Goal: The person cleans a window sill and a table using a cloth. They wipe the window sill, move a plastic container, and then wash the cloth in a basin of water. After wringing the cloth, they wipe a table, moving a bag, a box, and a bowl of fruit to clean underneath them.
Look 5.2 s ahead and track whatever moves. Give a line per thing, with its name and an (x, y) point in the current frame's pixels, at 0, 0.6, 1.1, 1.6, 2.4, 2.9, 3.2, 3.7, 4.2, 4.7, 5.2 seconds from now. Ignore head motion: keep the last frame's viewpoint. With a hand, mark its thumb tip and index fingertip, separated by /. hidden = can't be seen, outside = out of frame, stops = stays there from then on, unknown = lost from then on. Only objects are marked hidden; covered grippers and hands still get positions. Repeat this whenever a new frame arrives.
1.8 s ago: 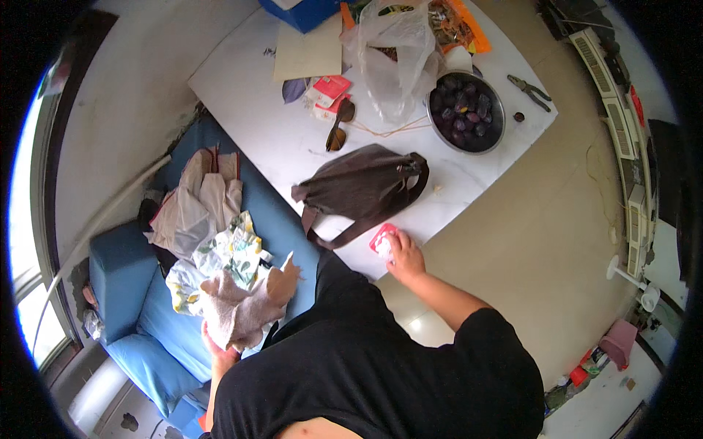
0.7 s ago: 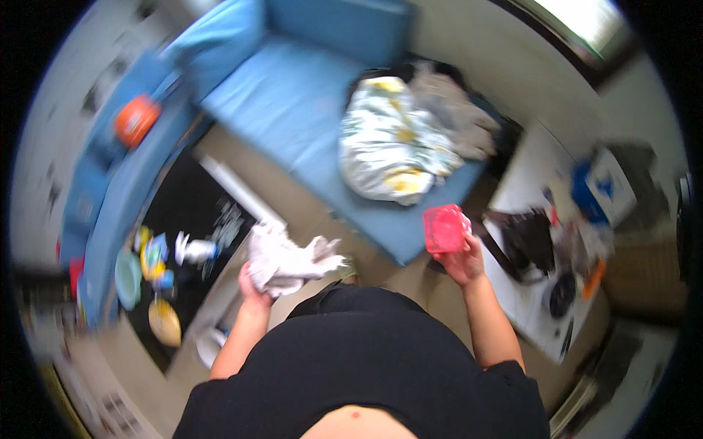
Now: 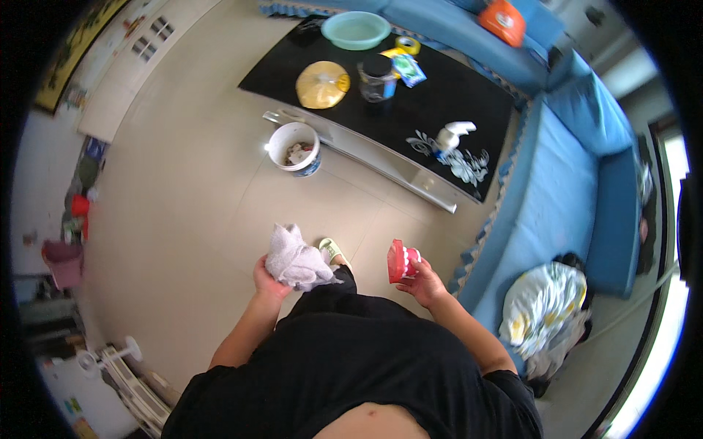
pale pinkish-white cloth: (294, 261) (208, 211) (164, 185) (142, 124) (220, 15) outside outside (344, 17) (353, 14) (352, 15) (352, 25)
small red plastic container: (402, 262) (304, 157) (270, 127) hidden hidden hidden hidden hidden hidden hidden hidden
left hand: (268, 254)/(284, 242) (188, 226)/(199, 213) (149, 206)/(157, 196) (134, 133)/(144, 125) (196, 36)/(201, 38) (237, 1)/(239, 2) outside outside outside outside/(360, 3) (358, 34)/(362, 41)
right hand: (415, 258)/(409, 254) (307, 147)/(308, 160) (288, 139)/(294, 146) (190, 113)/(196, 108) (223, 15)/(229, 14) outside outside (352, 15)/(353, 21) (338, 19)/(341, 24) (321, 15)/(322, 20) (345, 27)/(344, 35)

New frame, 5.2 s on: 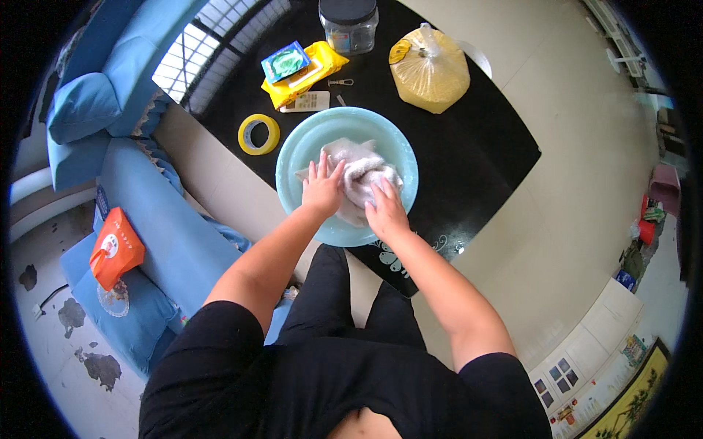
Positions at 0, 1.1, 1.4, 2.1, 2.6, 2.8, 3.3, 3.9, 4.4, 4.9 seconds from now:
pale pinkish-white cloth: (357, 176) (340, 166) (341, 170) (352, 168) (348, 170) (347, 165) (346, 192) (329, 202) (348, 195) (340, 192)
left hand: (343, 188)/(342, 165) (335, 169)/(350, 174) (332, 170)/(334, 178) (345, 185)/(340, 151) (330, 194)/(327, 155) (330, 188)/(325, 173) (329, 238)/(324, 225) (321, 170)/(339, 168) (346, 184)/(346, 172) (353, 179)/(362, 185)
right hand: (367, 203)/(373, 185) (309, 199)/(316, 189) (362, 182)/(367, 176) (355, 182)/(357, 160) (353, 193)/(358, 169) (354, 188)/(361, 168) (390, 168)/(355, 173) (350, 185)/(328, 180) (389, 173)/(354, 179) (348, 183)/(350, 183)

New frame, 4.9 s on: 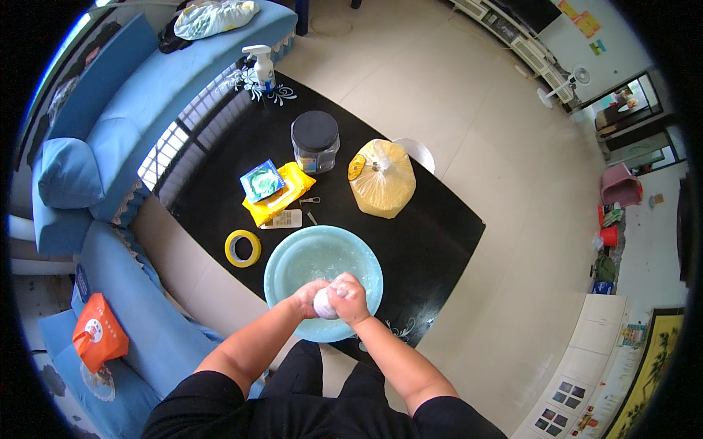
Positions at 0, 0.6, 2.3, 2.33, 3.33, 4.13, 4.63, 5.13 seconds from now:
pale pinkish-white cloth: (327, 301) (340, 297) (341, 310) (352, 315) (550, 377) (586, 247) (554, 181) (525, 113)
left hand: (332, 286)/(340, 290) (342, 306)/(338, 290) (347, 286)/(344, 279) (356, 293)/(353, 283) (559, 368)/(552, 359) (577, 216)/(582, 229) (548, 166)/(539, 166) (495, 91)/(491, 86)
right hand: (330, 291)/(332, 291) (353, 283)/(338, 284) (349, 336)/(354, 319) (361, 337)/(373, 316) (556, 387)/(551, 379) (602, 259)/(594, 250) (571, 194)/(565, 195) (548, 112)/(543, 109)

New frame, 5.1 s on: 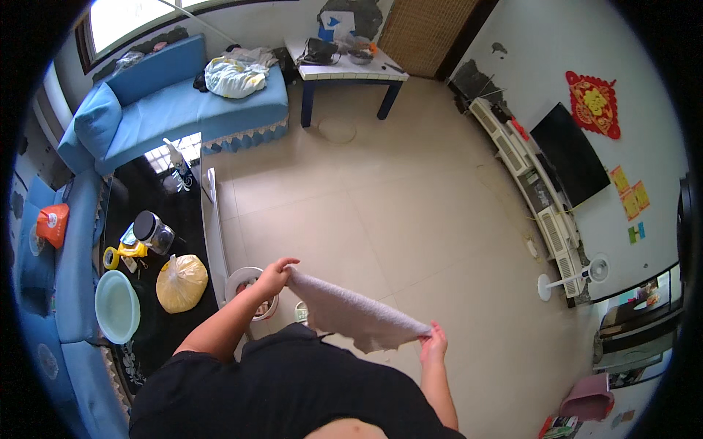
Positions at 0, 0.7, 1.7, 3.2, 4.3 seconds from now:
pale pinkish-white cloth: (357, 315) (363, 168) (334, 72) (320, 76) (326, 68)
small pale fruit scrap: hidden hidden (349, 39) (340, 63) (359, 60)
left hand: (291, 270)/(298, 262) (308, 143)/(306, 142) (329, 70)/(328, 73) (316, 71)/(315, 74) (325, 64)/(321, 67)
right hand: (435, 326)/(434, 318) (415, 184)/(416, 182) (353, 79)/(350, 82) (339, 74)/(339, 74) (343, 80)/(339, 77)

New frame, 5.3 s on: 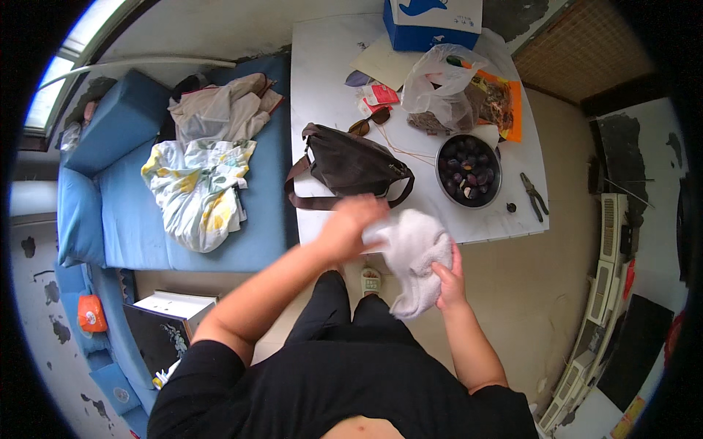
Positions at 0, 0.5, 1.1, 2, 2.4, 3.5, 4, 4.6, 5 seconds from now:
pale pinkish-white cloth: (415, 258) (428, 224) (326, 162) (312, 105) (328, 227) (423, 224) (423, 215) (425, 231) (426, 233)
dark brown leather bag: (351, 164) (334, 188) (242, 263) (256, 253) (264, 264) (365, 173) (356, 154) stops
left hand: (380, 246)/(389, 219) (296, 215)/(297, 204) (235, 299)/(226, 296) (253, 283)/(248, 289) (258, 289)/(258, 291) (324, 181)/(326, 152) (325, 195)/(318, 177) (317, 115)/(309, 97) (320, 113)/(310, 95)
right hand: (433, 263)/(438, 238) (413, 216)/(439, 209) (310, 165)/(319, 141) (297, 110)/(291, 96) (321, 253)/(302, 234) (403, 225)/(416, 207) (399, 217)/(412, 198) (396, 230)/(408, 209) (397, 228)/(411, 207)

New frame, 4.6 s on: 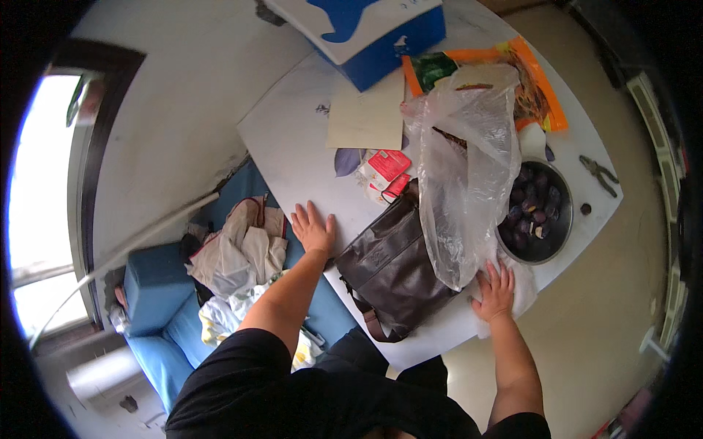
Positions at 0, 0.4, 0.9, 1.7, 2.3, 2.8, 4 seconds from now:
pale pinkish-white cloth: (505, 288) (507, 292) (493, 279) (409, 341) (304, 119) (306, 97) (293, 180)
left hand: (329, 217)/(307, 203) (330, 214)/(307, 199) (328, 211)/(304, 196) (267, 184)/(267, 174) (260, 190)/(257, 176) (264, 192)/(261, 179) (263, 184)/(260, 171)
right hand: (474, 299)/(479, 273) (475, 297)/(481, 271) (481, 283)/(499, 267) (412, 348)/(435, 338) (292, 117)/(305, 97) (292, 90)/(304, 78) (282, 191)/(280, 171)

